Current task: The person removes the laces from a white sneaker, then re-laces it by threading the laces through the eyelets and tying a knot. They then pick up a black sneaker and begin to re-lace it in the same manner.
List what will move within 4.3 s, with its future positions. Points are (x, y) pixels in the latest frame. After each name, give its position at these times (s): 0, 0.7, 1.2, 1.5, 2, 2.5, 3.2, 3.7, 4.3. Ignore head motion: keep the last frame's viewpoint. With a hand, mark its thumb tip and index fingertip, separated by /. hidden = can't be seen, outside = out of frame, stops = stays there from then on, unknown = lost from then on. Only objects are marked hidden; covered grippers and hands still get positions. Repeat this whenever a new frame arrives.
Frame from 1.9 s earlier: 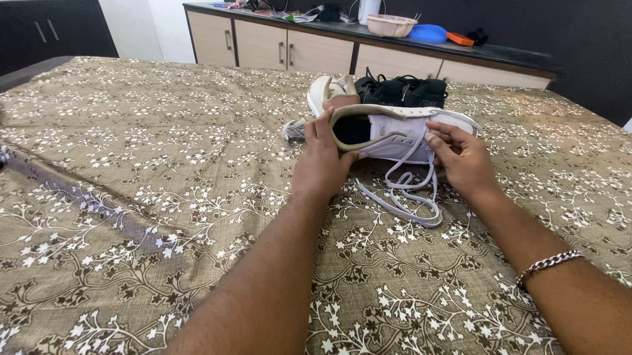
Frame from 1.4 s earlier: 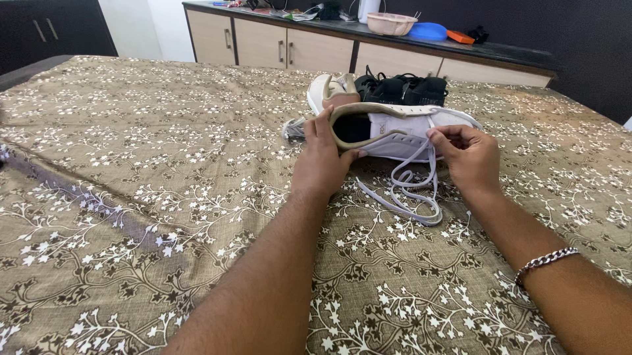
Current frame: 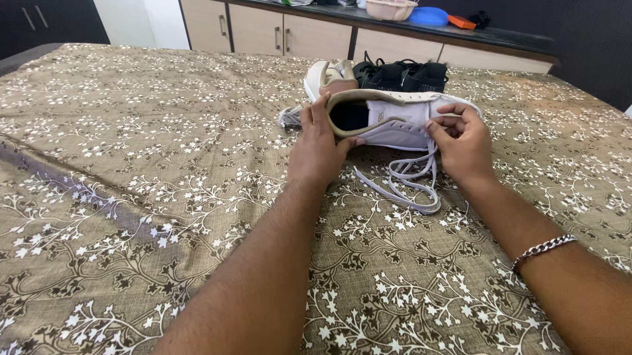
right hand: (428, 124)/(439, 113) (428, 122)/(436, 122) (423, 125)/(424, 122) (418, 133)/(416, 127) (426, 123)/(423, 121) (448, 110)/(458, 114) (427, 119)/(425, 127) (440, 124)/(453, 133) (434, 117)/(432, 121)

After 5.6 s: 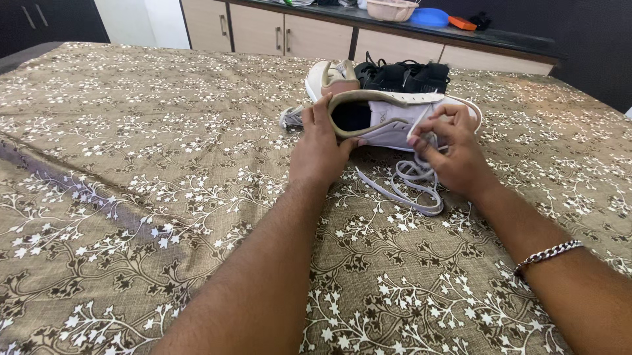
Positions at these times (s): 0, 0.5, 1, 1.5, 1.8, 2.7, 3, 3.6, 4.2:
right hand: (410, 145)/(413, 138) (449, 113)/(451, 117) (495, 111)/(522, 106) (448, 124)/(462, 131) (431, 132)/(437, 135) (436, 130)/(437, 143) (430, 137)/(426, 127) (421, 134)/(416, 129) (418, 132)/(428, 155)

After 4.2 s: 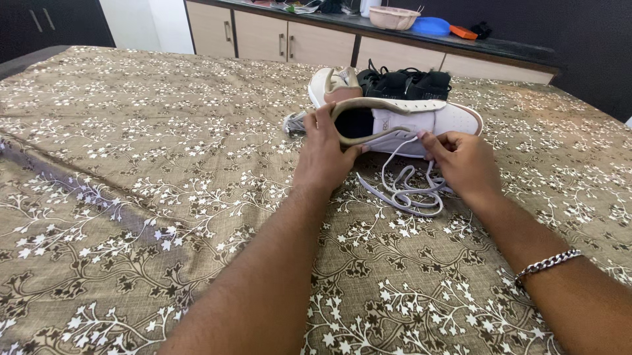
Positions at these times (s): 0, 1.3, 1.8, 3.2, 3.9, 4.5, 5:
right hand: (420, 137)/(430, 160) (435, 139)/(433, 127) (430, 141)/(426, 121) (432, 138)/(427, 129) (435, 135)/(428, 123) (437, 133)/(436, 129) (445, 137)/(435, 126)

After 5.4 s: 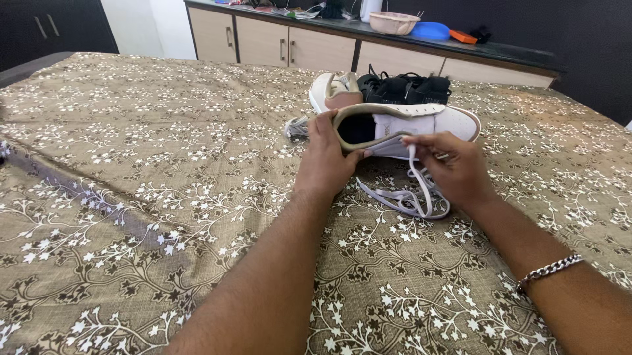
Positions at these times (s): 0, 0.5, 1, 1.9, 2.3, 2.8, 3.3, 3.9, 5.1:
white shoelace: (416, 193) (414, 192) (416, 193) (413, 195) (411, 195) (408, 192) (415, 191) (415, 180) (415, 179)
right hand: (418, 152)/(409, 144) (432, 143)/(430, 137) (433, 139)/(426, 132) (434, 143)/(440, 126) (429, 141)/(427, 136) (421, 150)/(412, 142) (443, 144)/(434, 140) (444, 139)/(434, 129) (425, 147)/(444, 152)

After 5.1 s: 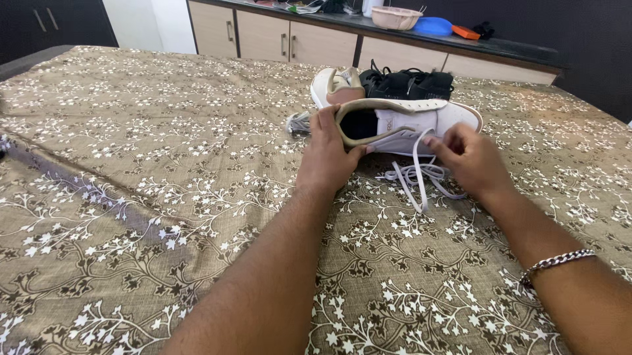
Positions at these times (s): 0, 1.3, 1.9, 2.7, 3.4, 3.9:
white shoelace: (416, 176) (389, 195) (390, 198) stops
right hand: (426, 144)/(445, 149) (440, 141)/(430, 133) (439, 142)/(435, 125) (444, 140)/(435, 134) (439, 141)/(435, 134) (440, 136)/(433, 132)

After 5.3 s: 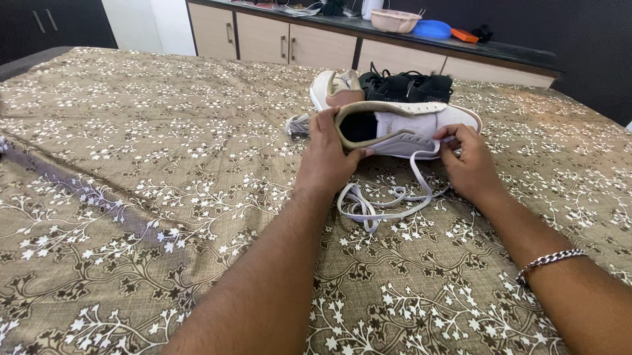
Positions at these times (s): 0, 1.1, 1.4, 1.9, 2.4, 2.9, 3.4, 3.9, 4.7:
white sneaker with tan collar: (408, 130) (408, 131) (407, 131) (409, 131) (410, 130) (409, 130) (412, 129) (413, 128) (454, 85)
left hand: (366, 151)/(333, 116) (367, 151)/(334, 115) (365, 152)/(332, 116) (359, 153)/(336, 117) (361, 153)/(336, 116) (362, 155)/(341, 109) (352, 151)/(353, 118) (359, 158)/(353, 132) (440, 143)/(431, 134)
right hand: (440, 145)/(437, 137) (439, 146)/(435, 138) (454, 128)/(448, 127) (457, 128)/(453, 124) (459, 125)/(455, 120) (500, 121)/(481, 125) (518, 113)/(501, 121) (471, 123)/(484, 115) (407, 158)/(439, 121)

